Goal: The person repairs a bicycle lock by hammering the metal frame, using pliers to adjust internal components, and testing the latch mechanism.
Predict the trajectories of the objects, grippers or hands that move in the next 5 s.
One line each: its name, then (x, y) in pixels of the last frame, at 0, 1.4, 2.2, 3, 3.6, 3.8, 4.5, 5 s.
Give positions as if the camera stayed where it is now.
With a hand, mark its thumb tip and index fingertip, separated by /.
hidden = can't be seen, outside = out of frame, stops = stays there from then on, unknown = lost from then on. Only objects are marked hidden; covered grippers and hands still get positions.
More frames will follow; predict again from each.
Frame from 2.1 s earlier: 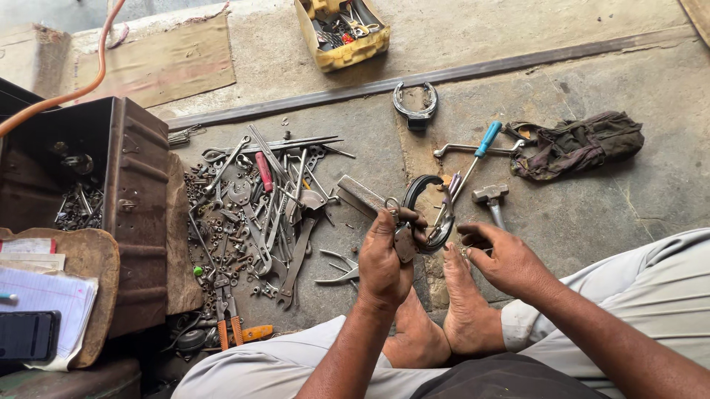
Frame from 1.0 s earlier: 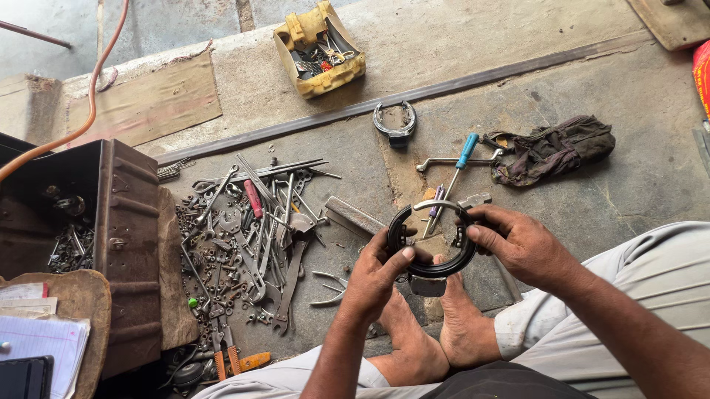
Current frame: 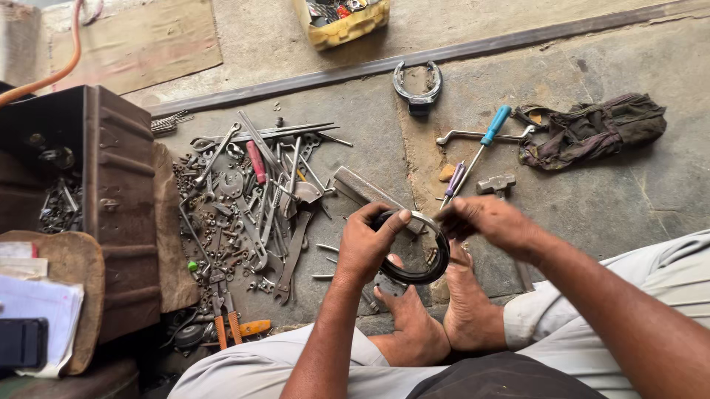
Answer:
black ring-shaped bicycle lock with key: (410, 246) (460, 265) (454, 263) (460, 272) (397, 202) (395, 193) (392, 196) (394, 190)
steel hammer: (499, 194) (499, 194) (499, 194) (499, 194) (499, 204) (495, 205) (435, 205) (435, 190)
left hand: (409, 216)/(399, 221) (434, 240)/(444, 227) (420, 223)/(419, 222) (439, 242)/(437, 224) (381, 205)/(378, 195) stops
right hand: (459, 205)/(447, 220) (472, 232)/(466, 230) (469, 218)/(462, 242) (459, 223)/(464, 229) (488, 208)/(511, 201) (489, 213)/(508, 205) (438, 221)/(437, 189) (438, 215)/(442, 189)

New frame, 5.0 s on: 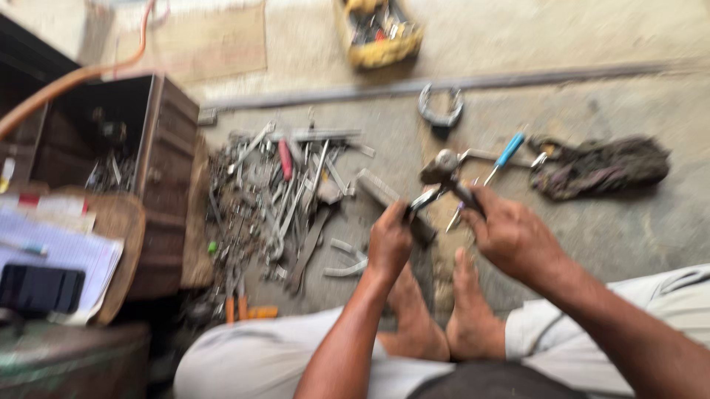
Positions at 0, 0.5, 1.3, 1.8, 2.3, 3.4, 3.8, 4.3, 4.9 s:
black ring-shaped bicycle lock with key: (423, 199) (413, 203) (435, 221) (461, 208) (452, 215) (443, 221) (448, 223) (447, 246) (404, 200)
steel hammer: (466, 195) (501, 205) (536, 242) stops
left hand: (408, 212)/(410, 205) (410, 211)/(404, 206) (460, 236)/(446, 217) (426, 218)/(441, 216) (431, 216)/(436, 216) (405, 211)/(415, 220) (430, 222)/(432, 227) (438, 241)/(446, 241) (403, 217)/(389, 213)
right hand: (464, 222)/(470, 200) (491, 215)/(494, 207) (454, 226)/(452, 223) (510, 201)/(477, 196) (465, 258)/(491, 197) (470, 270)/(489, 215) (482, 246)/(479, 234) (461, 218)/(455, 224) (417, 207)/(419, 210)

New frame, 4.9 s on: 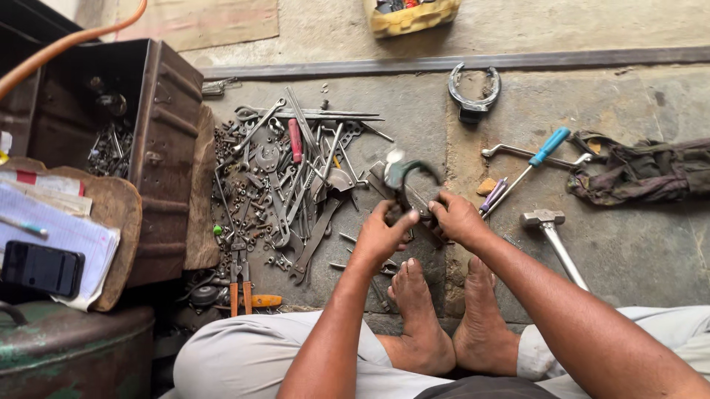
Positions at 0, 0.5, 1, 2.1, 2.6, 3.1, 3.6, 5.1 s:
black ring-shaped bicycle lock with key: (417, 194) (410, 208) (414, 207) (409, 199) (406, 199) (414, 195) (408, 198) (448, 228)
steel hammer: (556, 243) (556, 243) (531, 238) (443, 222) (449, 221) (447, 210) (531, 234) (591, 263)
left hand: (414, 217)/(399, 209) (403, 219)/(400, 206) (405, 216)/(400, 211) (403, 214)/(401, 211) (402, 212)/(398, 211) (410, 211)/(404, 203) (410, 212)/(403, 215) (368, 209)/(420, 214)
right hand: (430, 201)/(433, 204) (459, 221)/(456, 214) (518, 246)/(529, 238) (445, 234)/(455, 228) (450, 227)/(461, 224) (447, 228)/(458, 224) (516, 228)/(524, 237) (457, 282)/(497, 213)

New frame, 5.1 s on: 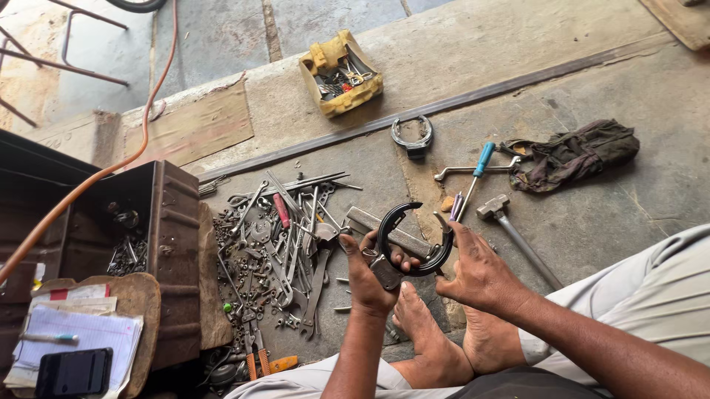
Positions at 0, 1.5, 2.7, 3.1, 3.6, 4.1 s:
black ring-shaped bicycle lock with key: (414, 238) (426, 237) (453, 258) (447, 288) (440, 297) (443, 295)
left hand: (341, 238)/(387, 233) (391, 248)/(396, 233) (420, 238)/(438, 230) (461, 285)/(438, 232) (467, 287)/(475, 258) (471, 289)/(479, 273)
right hand: (439, 286)/(452, 217) (463, 237)/(452, 234) (461, 237)/(447, 229) (459, 255)/(446, 245) (463, 269)/(447, 260) (467, 268)/(454, 262)

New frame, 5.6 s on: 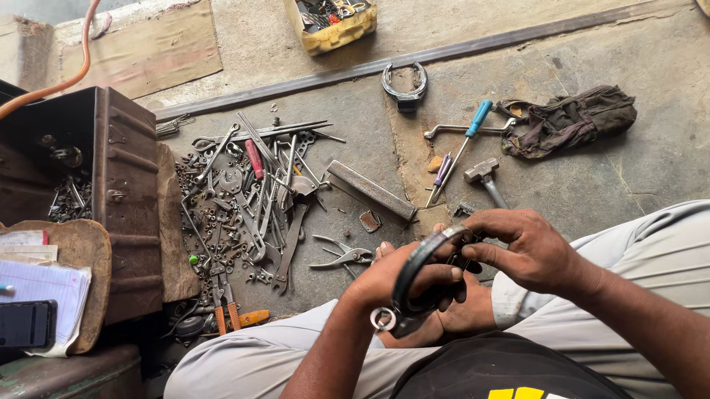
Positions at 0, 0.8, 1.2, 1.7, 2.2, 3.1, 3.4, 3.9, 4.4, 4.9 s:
black ring-shaped bicycle lock with key: (430, 275) (424, 209) (438, 225) (446, 267) (423, 272) (312, 252) (324, 257) (354, 270) (389, 282) (401, 286)
silver slip-joint pliers: (344, 255) (344, 255) (344, 255) (344, 255) (344, 255) (332, 243) (329, 240) (411, 212) (438, 276) (442, 284)
left hand: (459, 272)/(466, 271) (392, 225)/(355, 196) (426, 247)/(427, 229) (419, 261)/(425, 253) (395, 238)/(406, 243) (253, 208)/(288, 216) (277, 203)/(312, 218) (344, 203)/(355, 249) (376, 208)/(395, 243) (381, 216)/(399, 245)
right hand: (469, 253)/(460, 235) (450, 211)/(447, 209) (452, 194)/(444, 222) (451, 252)/(442, 228) (414, 238)/(423, 232) (346, 270)/(340, 258) (351, 257)/(345, 246) (430, 237)/(421, 216) (467, 283)/(452, 278) (472, 287)/(460, 278)

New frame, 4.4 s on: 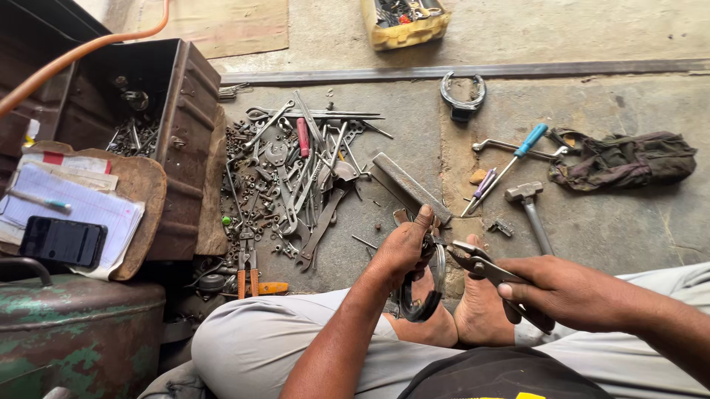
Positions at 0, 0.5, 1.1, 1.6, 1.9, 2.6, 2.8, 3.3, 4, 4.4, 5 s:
black ring-shaped bicycle lock with key: (424, 277) (437, 282) (440, 273) (427, 262) (420, 271) (423, 280) (422, 279) (417, 283) (420, 276) (422, 292) (443, 325)
silver slip-joint pliers: (496, 274) (505, 279) (502, 280) (473, 290) (465, 292) (471, 296) (466, 296) (462, 293) (462, 284) (505, 247) (491, 270)
left hand: (426, 204)/(436, 242) (433, 212)/(439, 244) (428, 209)/(434, 239) (419, 210)/(435, 235) (412, 210)/(429, 238) (427, 213)/(437, 244) (424, 213)/(437, 245) (428, 213)/(428, 247) (423, 210)/(420, 248) (443, 220)/(448, 266) (479, 256)/(481, 292)
right hand: (505, 293)/(487, 286) (513, 297)/(497, 287) (506, 299)/(499, 275) (483, 315)/(476, 280) (478, 318)/(468, 293) (478, 320)/(479, 302) (470, 319)/(463, 296) (471, 316)/(465, 300) (458, 301)/(467, 301) (505, 278)/(496, 242) (540, 267)/(473, 248)

